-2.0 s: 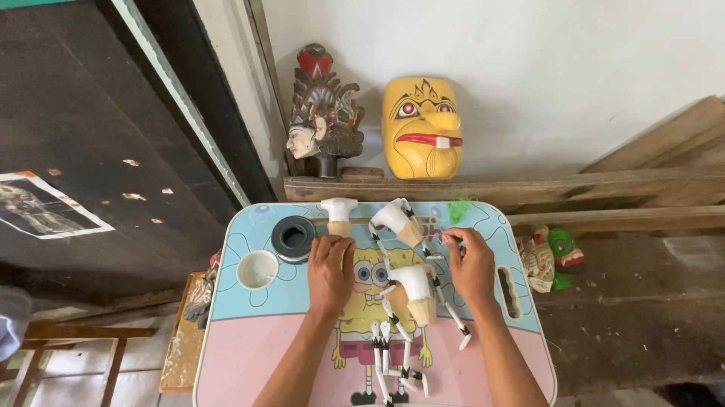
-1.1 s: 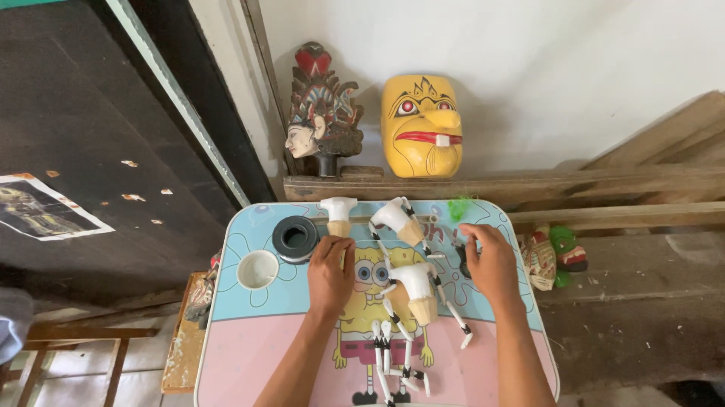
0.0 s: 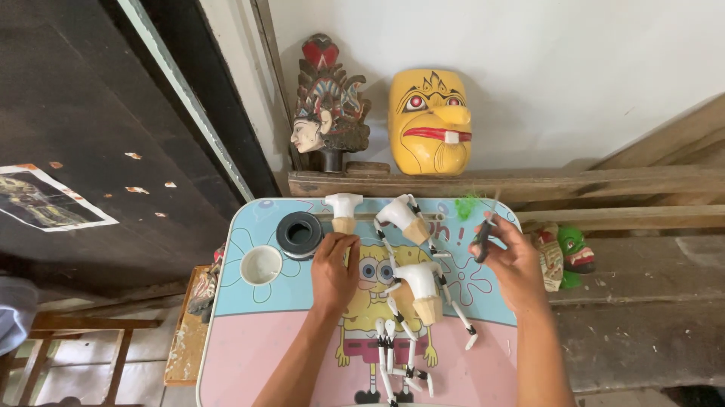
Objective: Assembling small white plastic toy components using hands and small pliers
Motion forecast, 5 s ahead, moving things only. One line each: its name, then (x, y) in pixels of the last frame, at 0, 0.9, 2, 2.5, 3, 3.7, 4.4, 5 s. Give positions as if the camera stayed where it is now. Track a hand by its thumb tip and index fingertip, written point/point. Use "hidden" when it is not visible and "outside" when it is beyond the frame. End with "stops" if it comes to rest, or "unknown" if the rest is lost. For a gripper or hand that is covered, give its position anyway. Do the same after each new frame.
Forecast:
small black-handled scissors: (484, 240) (377, 274) (374, 274) (375, 273) (376, 272) (386, 252) (364, 257) (377, 262)
left hand: (356, 241)/(359, 241) (359, 244)/(361, 239) (359, 241)/(361, 241) (358, 241)/(361, 240) (348, 240)/(351, 239) (396, 282)/(375, 235) (382, 262)/(361, 234) (398, 279)/(378, 243)
right hand: (476, 251)/(486, 218) (368, 271)/(370, 229) (364, 284)/(362, 250) (369, 285)/(364, 253) (369, 284)/(367, 243) (378, 268)/(387, 237) (447, 233)/(441, 223) (418, 249)/(411, 237)

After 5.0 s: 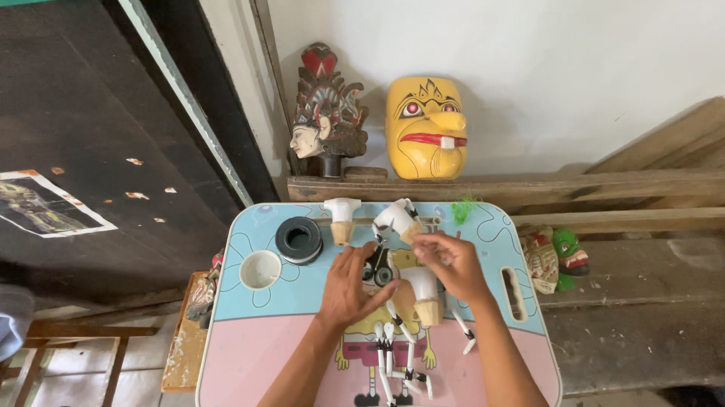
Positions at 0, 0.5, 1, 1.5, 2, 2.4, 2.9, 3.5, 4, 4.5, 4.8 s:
small black-handled scissors: (377, 265) (411, 256) (479, 264) (467, 251) stops
left hand: (397, 281)/(378, 246) (411, 301)/(390, 248) (371, 255)/(371, 243) (371, 237)/(377, 232) (381, 242)/(384, 241) (386, 248)/(388, 244) (399, 256)/(395, 242) (395, 250)/(397, 247) (392, 249)/(396, 249) (389, 251)/(397, 253) (398, 248)/(402, 246)
right hand: (416, 252)/(410, 240) (422, 243)/(423, 235) (482, 241)/(474, 233) (465, 244)/(463, 237) (442, 243)/(442, 237) (443, 230)/(444, 230) (405, 247)/(405, 244) (402, 246)/(399, 246) stops

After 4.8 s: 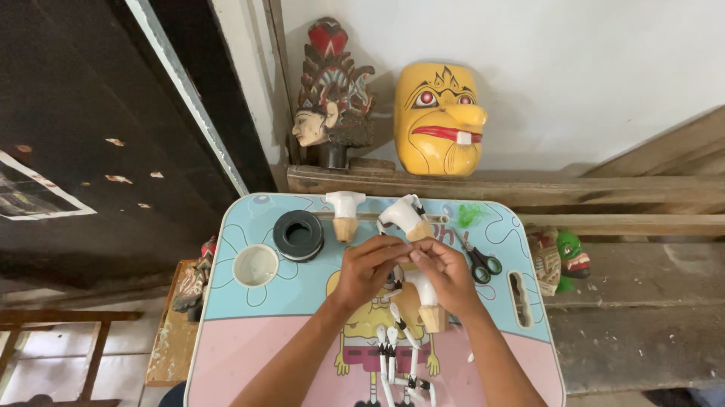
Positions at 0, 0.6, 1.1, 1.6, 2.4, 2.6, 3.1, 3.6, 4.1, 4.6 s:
white and wood puppet torso with one jointed arm: (428, 300) (426, 298) (430, 296) (418, 275) stops
left hand: (406, 254)/(411, 251) (387, 242)/(392, 238) (391, 239)/(392, 232) (396, 243)/(403, 240) (404, 252)/(408, 253) stops
right hand: (411, 253)/(402, 254) (419, 271)/(426, 249) (415, 285)/(419, 270) (416, 258)/(419, 243) (415, 256)/(405, 246) (416, 257)/(405, 249) (415, 257)/(410, 254) (412, 254)/(410, 252) (415, 253)/(412, 253) (412, 259)/(420, 250)

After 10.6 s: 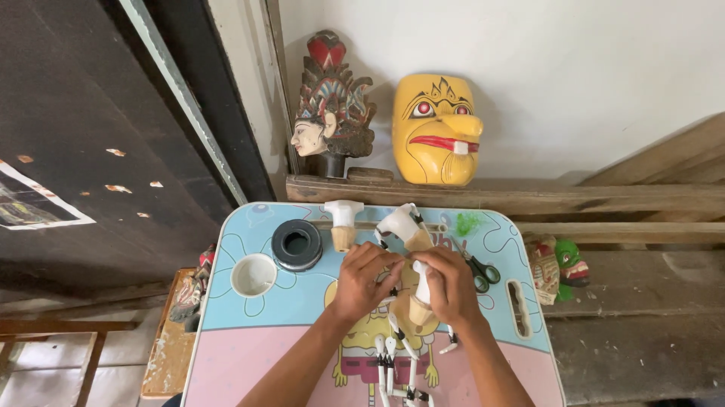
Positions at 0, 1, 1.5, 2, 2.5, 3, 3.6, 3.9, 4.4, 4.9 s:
white and wood puppet torso with one jointed arm: (423, 293) (418, 289) (418, 287) (422, 284) (426, 279) (424, 276) (425, 275) stops
right hand: (426, 262)/(406, 256) (424, 267)/(408, 246) (424, 267)/(406, 246) (422, 268)/(409, 244) (422, 268)/(417, 249) (420, 271)/(414, 251) (420, 270)/(415, 252) (415, 270)/(424, 260) (414, 271)/(429, 257) (412, 272)/(427, 265)

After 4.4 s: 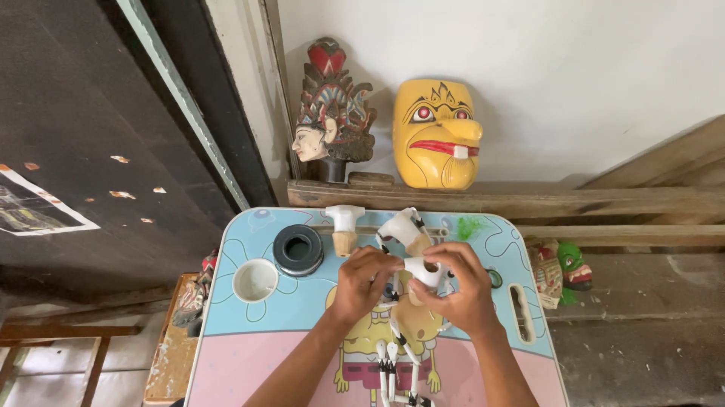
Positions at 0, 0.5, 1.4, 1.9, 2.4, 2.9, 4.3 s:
right hand: (414, 275)/(428, 262) (412, 276)/(427, 270) (418, 274)/(430, 264) (417, 272)/(427, 260) (416, 272)/(425, 260) (415, 277)/(431, 270) (429, 267)/(431, 269)

